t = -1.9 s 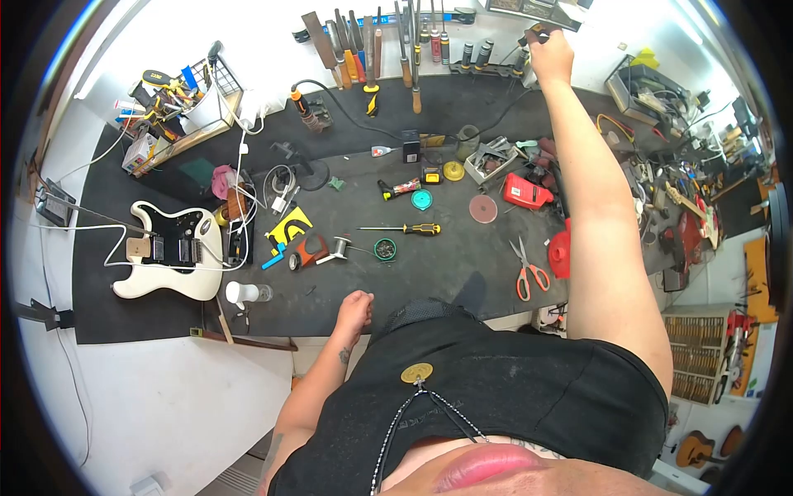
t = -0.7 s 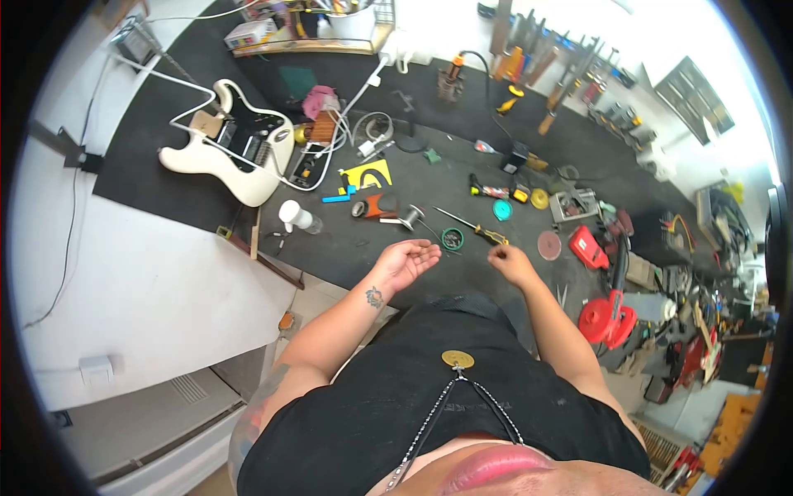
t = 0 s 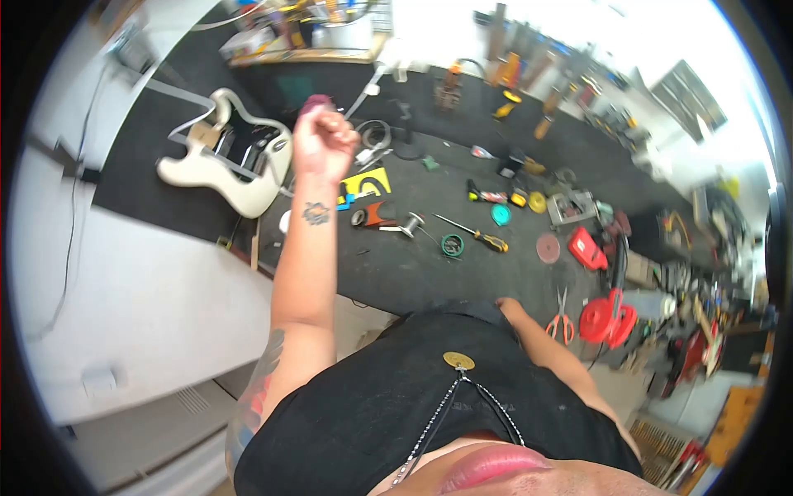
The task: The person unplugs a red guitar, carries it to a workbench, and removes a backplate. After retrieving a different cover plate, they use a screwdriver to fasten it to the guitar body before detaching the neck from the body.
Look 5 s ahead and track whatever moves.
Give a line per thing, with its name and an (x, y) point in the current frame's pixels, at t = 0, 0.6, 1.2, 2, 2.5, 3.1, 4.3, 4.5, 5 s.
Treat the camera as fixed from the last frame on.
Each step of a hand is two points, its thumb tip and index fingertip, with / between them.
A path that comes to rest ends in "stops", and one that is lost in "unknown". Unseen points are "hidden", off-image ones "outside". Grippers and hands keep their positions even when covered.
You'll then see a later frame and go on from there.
left hand: (326, 112)/(329, 128) (436, 262)/(443, 263) (451, 284)/(454, 289) (579, 415)/(578, 417) (615, 434)/(613, 435) (651, 421)/(650, 423) (601, 453)/(604, 451) (596, 444)/(598, 443) (590, 412)/(585, 410)
right hand: (490, 308)/(493, 308) (497, 308)/(497, 311) (493, 313)/(494, 313) (481, 472)/(477, 473) (488, 479)/(485, 479) (570, 471)/(568, 471) (642, 390)/(640, 387) (636, 385)/(635, 385) (637, 375)/(635, 375)

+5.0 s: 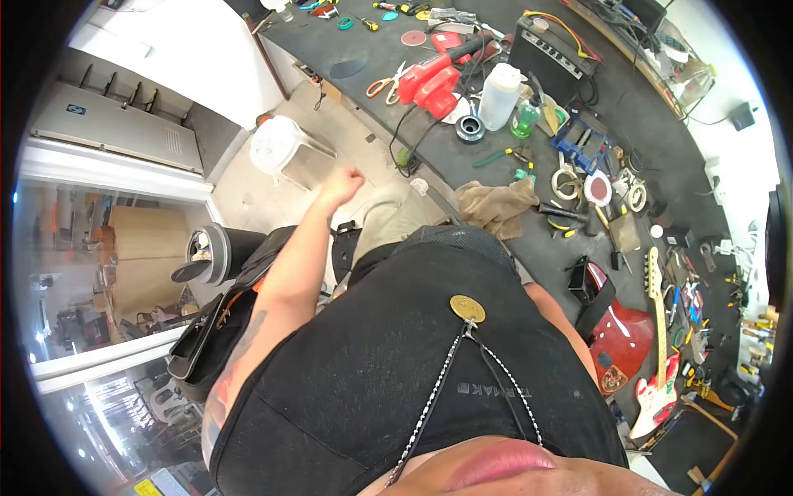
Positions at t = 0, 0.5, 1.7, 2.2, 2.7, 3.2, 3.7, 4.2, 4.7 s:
black oval cover plate: (348, 68) (348, 68) (405, 207) (618, 386) (618, 387) (626, 397) (627, 399) (630, 398) (635, 400)
left hand: (362, 181)/(361, 180) (340, 78)/(341, 71) (399, 197)/(396, 196) (622, 379)/(623, 368) (616, 373)/(620, 365) (612, 386)/(623, 381) (609, 388)/(624, 379) (608, 386)/(622, 379) (644, 375)/(644, 375)
right hand: (516, 292)/(516, 296) (505, 308)/(500, 310) (442, 381)/(442, 383) (465, 420)/(461, 418) (474, 445)/(468, 445) (554, 458)/(550, 457) (579, 440)/(576, 441) (621, 405)/(620, 402) (636, 397)/(636, 393)

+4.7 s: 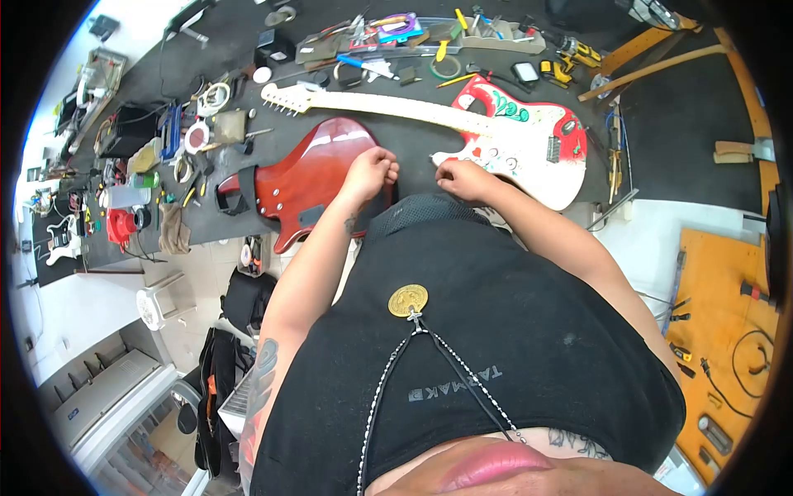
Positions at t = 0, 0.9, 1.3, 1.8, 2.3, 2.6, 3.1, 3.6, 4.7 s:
yellow and black cordless drill: (575, 50) (575, 50) (575, 50) (573, 73) (482, 102) (419, 140) (444, 201) (341, 202) (236, 123)
left hand: (388, 162)/(394, 160) (423, 148)/(423, 145) (415, 180)/(417, 172) (418, 187)/(418, 179) (526, 141)/(505, 103) (470, 172)/(460, 161) (471, 232)/(458, 176) (405, 219)/(368, 170) (264, 113)/(238, 115)
right hand: (441, 184)/(441, 179) (564, 85)/(562, 85) (561, 60)/(567, 55) (583, 82)/(589, 67) (518, 137)/(504, 107) (480, 116)/(450, 100) (547, 123)/(432, 113) outside (563, 68)/(552, 67)

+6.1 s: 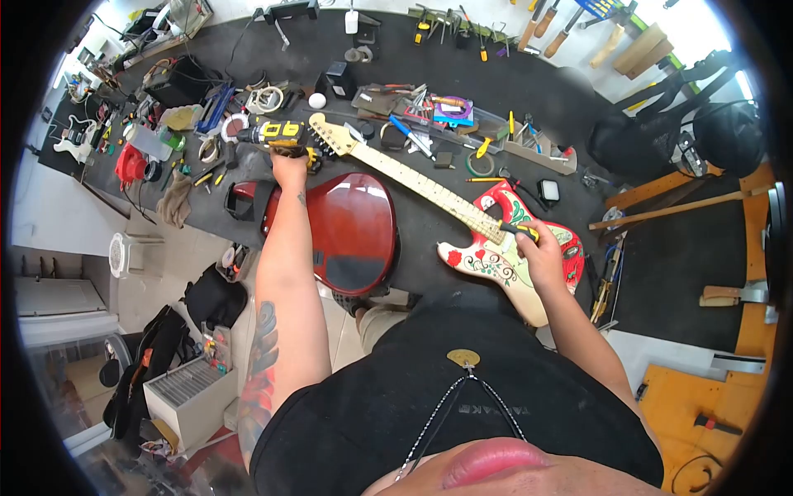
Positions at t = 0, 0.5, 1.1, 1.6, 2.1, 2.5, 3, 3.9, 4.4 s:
yellow and black cordless drill: (278, 133) (303, 167) stops
yellow and black screwdriver: (517, 231) (391, 210) (285, 268) (283, 261) (280, 258) (298, 249) (286, 239) (311, 247) (315, 250)
left hand: (306, 152)/(277, 144) (389, 261)/(391, 251) (330, 276)/(326, 271) (324, 261)/(319, 255) (323, 259)/(319, 253) (337, 260)/(335, 254) (313, 249)/(312, 244) (324, 255)/(324, 249) (324, 254)/(325, 249)
right hand: (518, 234)/(517, 227) (389, 221)/(395, 211) (427, 221)/(427, 222) (359, 258)/(362, 252) (349, 264)/(352, 254) (353, 265)/(352, 250) (355, 244)/(360, 240) (312, 244)/(316, 238) (317, 240)/(307, 234)

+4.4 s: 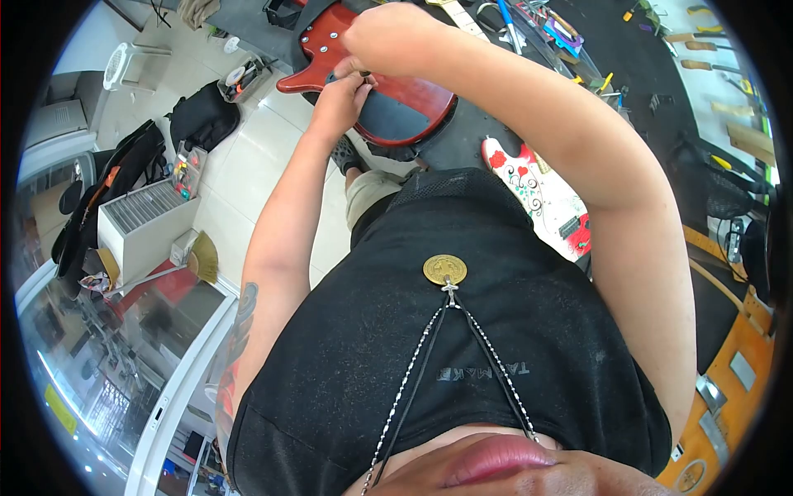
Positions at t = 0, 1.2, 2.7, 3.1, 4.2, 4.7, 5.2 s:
yellow and black screwdriver: (364, 74) hidden hidden (357, 76) (334, 72) (330, 80) (325, 91)
left hand: (368, 86)/(371, 82) (371, 88)/(375, 77) (372, 86)/(375, 80) (367, 88)/(372, 85) (391, 87)/(396, 83) (387, 93)/(392, 90) (350, 110)/(354, 112)
right hand: (381, 60)/(371, 49) (361, 71)/(359, 63) (365, 79)/(389, 69) (493, 104)/(495, 103) (426, 109)/(437, 103) (411, 109)/(418, 98) (379, 87)/(387, 80)

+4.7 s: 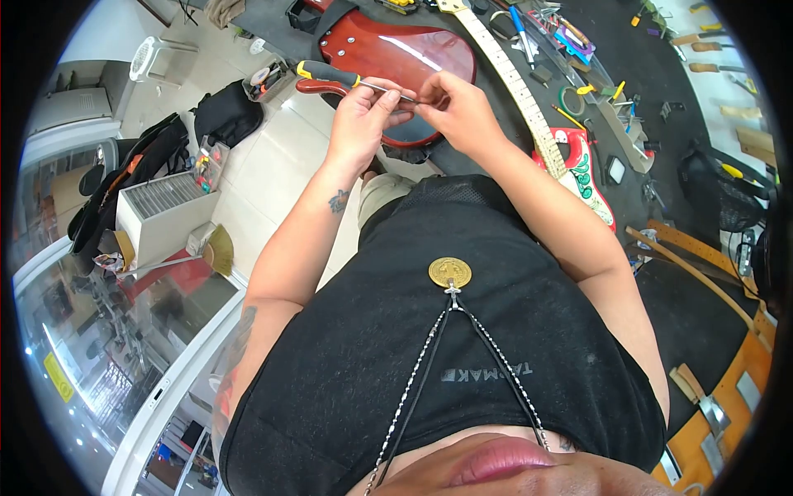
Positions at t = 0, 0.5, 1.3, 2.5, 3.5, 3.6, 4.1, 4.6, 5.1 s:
yellow and black screwdriver: (342, 78) (341, 91) (363, 105) hidden hidden (337, 99) (353, 110) (326, 103) (344, 99)
left hand: (395, 91)/(401, 89) (364, 109)/(368, 112) (370, 117)/(372, 114) (371, 117)/(374, 113) (370, 117)/(373, 115) (374, 115)/(378, 112) (363, 124)/(366, 117) (366, 114)/(372, 110) (384, 116)/(391, 113)
right hand: (418, 108)/(425, 97) (391, 88)/(398, 82) (367, 99)/(374, 87) (381, 107)/(376, 93) (363, 110)/(367, 95) (372, 105)/(370, 94) (361, 126)/(387, 110) (530, 134)/(528, 128) (527, 138)/(524, 138)

